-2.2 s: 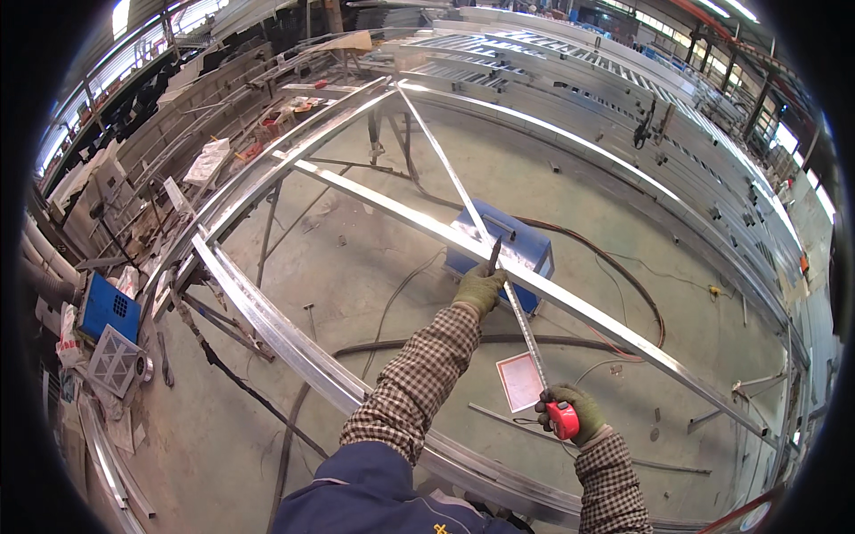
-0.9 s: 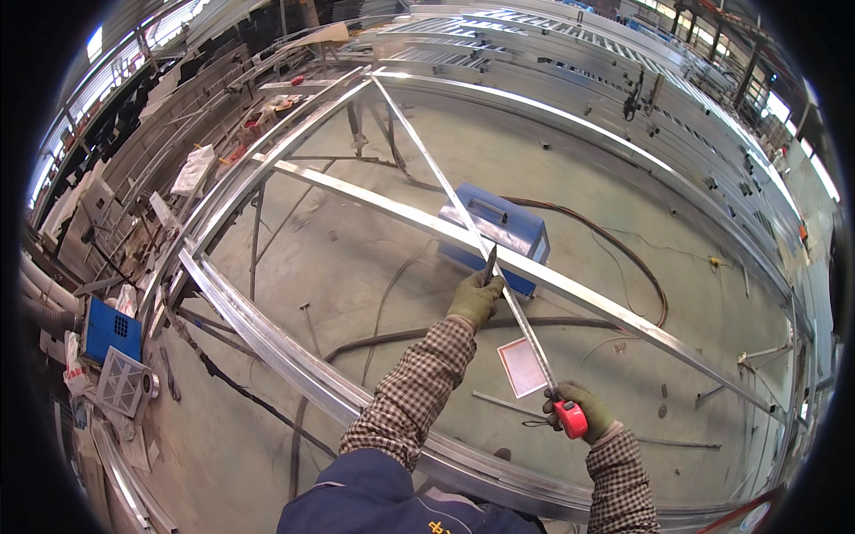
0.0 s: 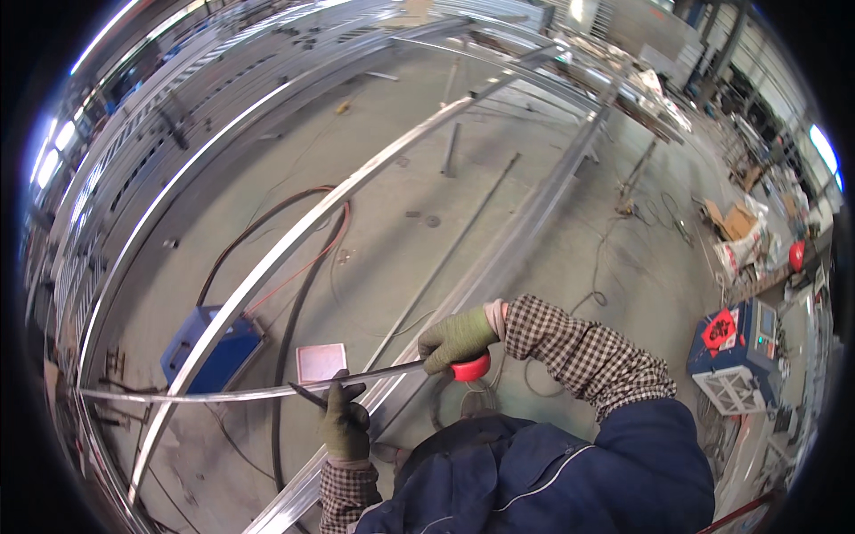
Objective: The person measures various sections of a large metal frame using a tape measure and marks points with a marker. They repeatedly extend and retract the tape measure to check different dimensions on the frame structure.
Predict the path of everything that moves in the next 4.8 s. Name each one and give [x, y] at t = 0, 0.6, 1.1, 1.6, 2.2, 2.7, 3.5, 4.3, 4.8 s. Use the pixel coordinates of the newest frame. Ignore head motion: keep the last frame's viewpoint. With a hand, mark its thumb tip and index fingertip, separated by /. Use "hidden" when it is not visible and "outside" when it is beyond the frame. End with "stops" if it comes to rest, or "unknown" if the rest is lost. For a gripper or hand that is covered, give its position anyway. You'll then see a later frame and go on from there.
red tape measure: [469, 366] [577, 255] [616, 184] [625, 136] [625, 113] [621, 111] [619, 107] [620, 112] [620, 116]
black marker pen: [311, 396] [513, 292] [603, 202] [604, 146] [592, 117] [595, 124] [599, 127] [615, 127] [613, 129]
left hand: [336, 384]/[345, 373] [538, 292]/[541, 288] [616, 205]/[619, 204] [613, 143]/[612, 147] [595, 113]/[591, 116] [588, 123]/[581, 118] [586, 127]/[578, 120] [603, 126]/[601, 130] [609, 122]/[606, 126]
right hand: [427, 372]/[430, 368] [555, 250]/[546, 253] [600, 176]/[592, 182] [615, 131]/[609, 136] [614, 118]/[613, 124] [614, 116]/[615, 122] [613, 112]/[616, 118] [612, 116]/[617, 122] [611, 119]/[613, 126]

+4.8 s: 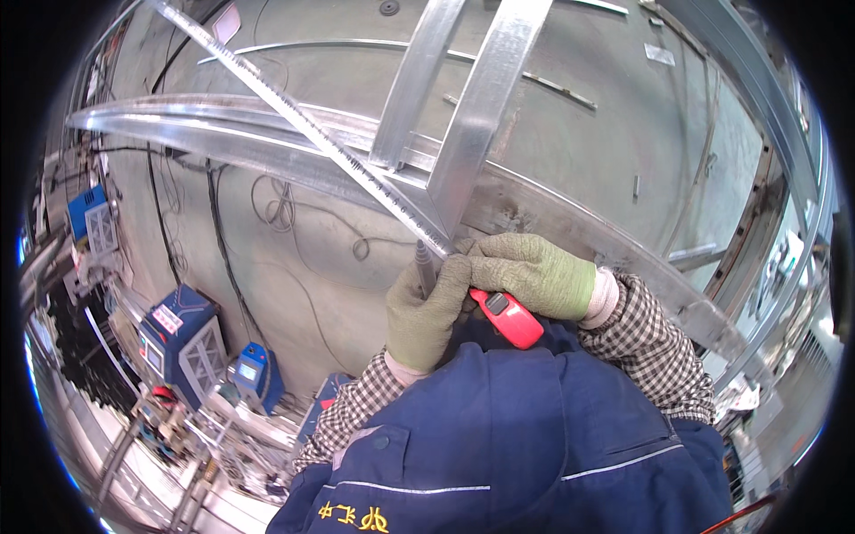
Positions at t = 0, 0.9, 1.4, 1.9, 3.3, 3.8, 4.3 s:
black marker pen: [425, 267] [444, 258] stops
left hand: [460, 259]/[467, 250] [478, 253]/[482, 252] [479, 252]/[484, 253] stops
right hand: [471, 273]/[457, 273] [533, 214]/[524, 187] [522, 75]/[486, 81] [498, 67]/[471, 75] [494, 77]/[476, 81] stops

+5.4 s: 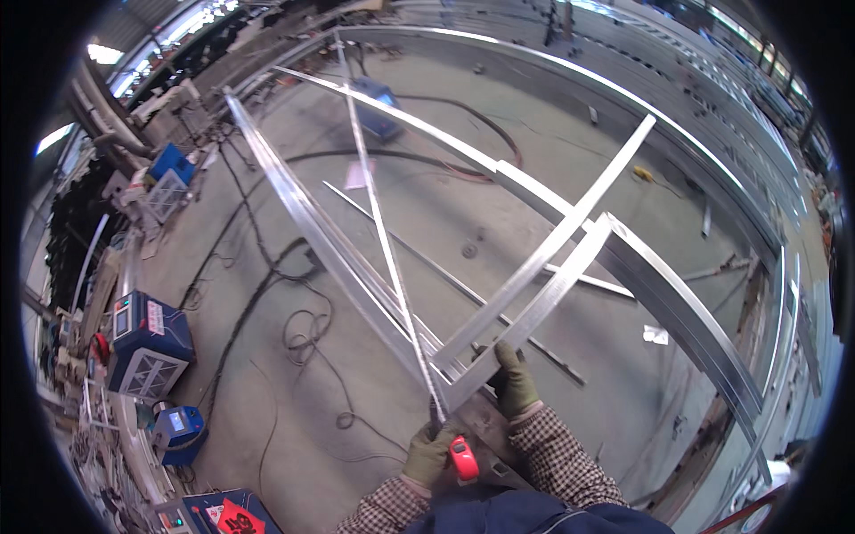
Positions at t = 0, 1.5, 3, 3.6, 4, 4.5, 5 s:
red tape measure: [464, 458] [449, 443] hidden [461, 473] [467, 465] stops
black marker pen: [434, 418] [421, 399] hidden [429, 436] [435, 426] [442, 420] [442, 417]
left hand: [454, 426]/[458, 430] [444, 409]/[445, 405] [455, 409]/[459, 413] [448, 435]/[454, 437] [455, 424]/[463, 423] [460, 422]/[469, 419] [461, 418]/[473, 419]
right hand: [502, 344]/[493, 341] [488, 332]/[478, 333] [482, 360]/[480, 357] [496, 355]/[492, 351] [505, 341]/[494, 342] [529, 326]/[509, 329] [533, 322]/[520, 322]

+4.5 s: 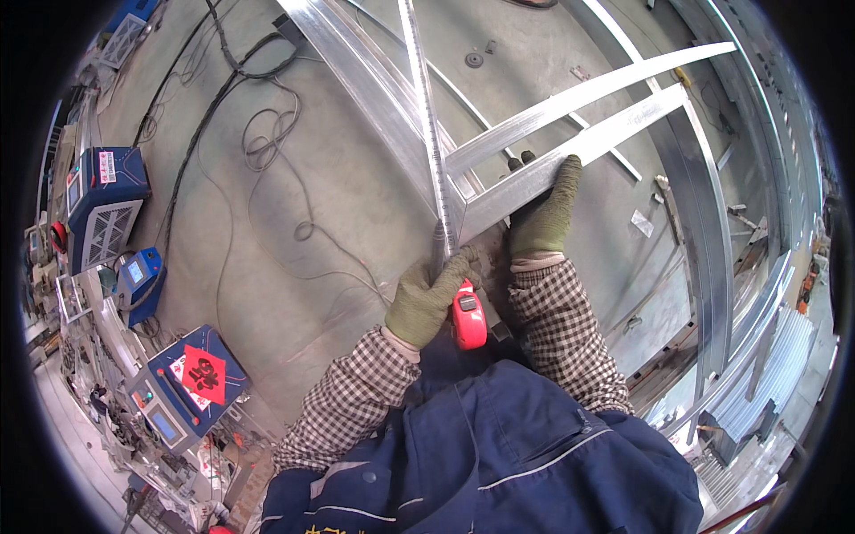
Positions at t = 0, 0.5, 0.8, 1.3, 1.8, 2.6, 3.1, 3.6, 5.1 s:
red tape measure: [469, 316] [469, 316] [469, 317] [472, 318] [473, 319] [475, 303] [456, 306] [453, 330] [462, 339]
black marker pen: [438, 252] [441, 249] [440, 249] [442, 252] [443, 251] [449, 241] [427, 246] [417, 270] [419, 286]
left hand: [464, 260]/[471, 257] [468, 257]/[478, 259] [468, 258]/[478, 258] [468, 260]/[478, 259] [468, 261]/[479, 260] [472, 253]/[480, 249] [458, 258]/[466, 258] [450, 274]/[460, 273] [451, 282]/[457, 277]
right hand: [577, 161]/[539, 155] [580, 158]/[552, 151] [582, 159]/[551, 152] [581, 158]/[554, 150] [582, 157]/[554, 148] [572, 157]/[542, 145] [558, 157]/[527, 150] [574, 166]/[528, 154] [586, 163]/[535, 148]

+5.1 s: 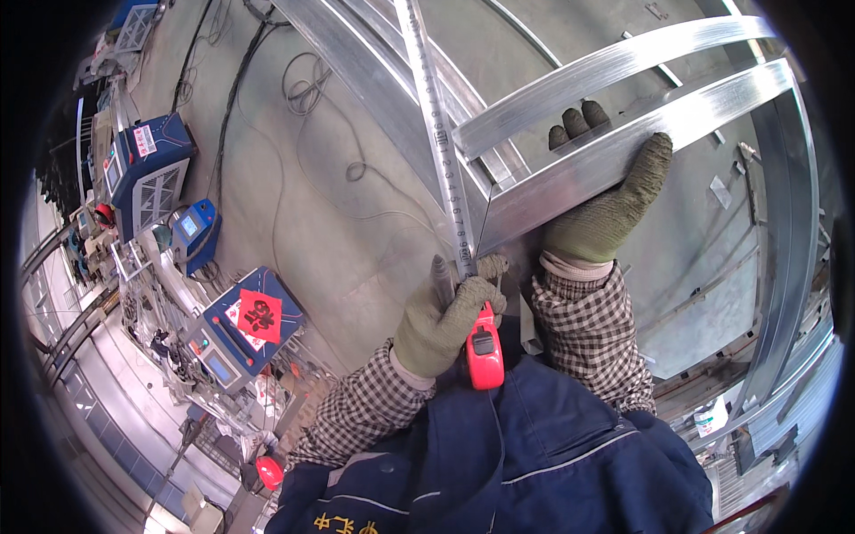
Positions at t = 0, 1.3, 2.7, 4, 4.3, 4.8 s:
red tape measure: [484, 351] [498, 346] [500, 348] stops
black marker pen: [442, 283] [452, 268] [457, 274] [455, 276] [465, 282] [463, 286]
right hand: [675, 150]/[605, 108] [645, 131]/[608, 117] [649, 131]/[610, 119] [653, 130]/[606, 115] [655, 133]/[607, 118] [657, 136]/[608, 119]

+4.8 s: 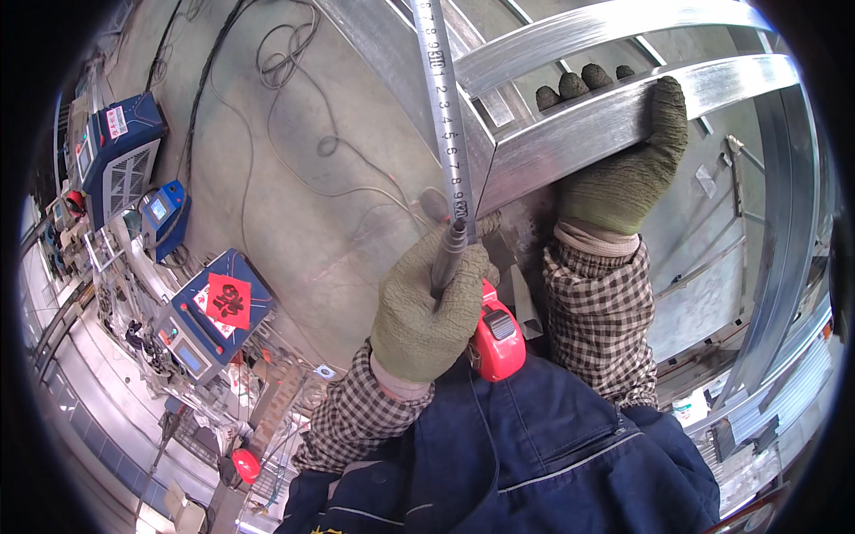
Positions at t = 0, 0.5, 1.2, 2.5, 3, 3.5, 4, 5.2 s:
red tape measure: [497, 339] [491, 334] [480, 282] [318, 153] [218, 10] outside hidden hidden
black marker pen: [449, 258] [440, 245] [447, 195] hidden hidden hidden hidden hidden
left hand: [477, 263]/[479, 242] [472, 248]/[485, 261] [474, 223]/[486, 203] outside unknown
right hand: [678, 97]/[621, 76] [670, 94]/[615, 75] [632, 92]/[604, 77] [246, 55]/[311, 22] outside unknown

